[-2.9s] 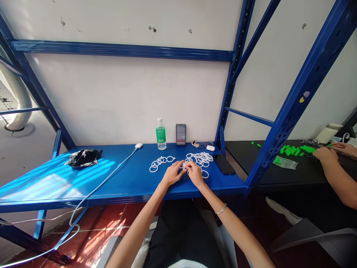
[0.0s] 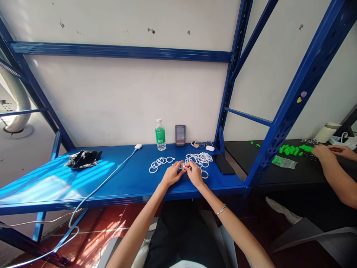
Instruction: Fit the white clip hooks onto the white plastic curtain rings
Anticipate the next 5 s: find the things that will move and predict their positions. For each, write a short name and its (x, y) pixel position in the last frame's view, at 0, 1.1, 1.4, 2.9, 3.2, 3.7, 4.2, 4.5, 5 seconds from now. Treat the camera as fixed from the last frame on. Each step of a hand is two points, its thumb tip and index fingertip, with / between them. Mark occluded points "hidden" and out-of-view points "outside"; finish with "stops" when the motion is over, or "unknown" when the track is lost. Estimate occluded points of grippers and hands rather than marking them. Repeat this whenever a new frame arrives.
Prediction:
left hand: (185, 169)/(185, 162) (183, 166)/(182, 159) (183, 166)/(181, 159) (181, 167)/(183, 159) (181, 167)/(182, 159) (182, 166)/(183, 157) (183, 166)/(182, 157) (183, 166)/(181, 158) (180, 164)/(179, 170)

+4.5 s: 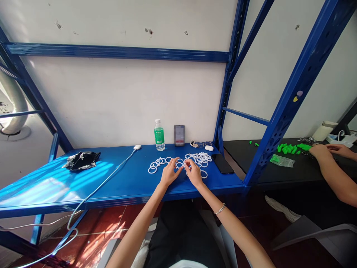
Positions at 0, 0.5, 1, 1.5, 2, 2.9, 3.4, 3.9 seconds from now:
left hand: (182, 166)/(180, 158) (179, 164)/(178, 170) (179, 164)/(178, 172) (179, 164)/(178, 172) (179, 164)/(178, 170) (184, 170)/(184, 162) stops

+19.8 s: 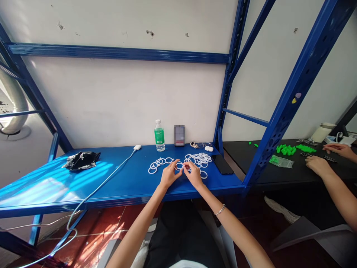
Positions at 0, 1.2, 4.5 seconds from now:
left hand: (181, 168)/(180, 160) (181, 168)/(179, 157) (177, 160)/(177, 162)
right hand: (185, 166)/(182, 166) (185, 165)/(182, 166) (296, 153)/(284, 163)

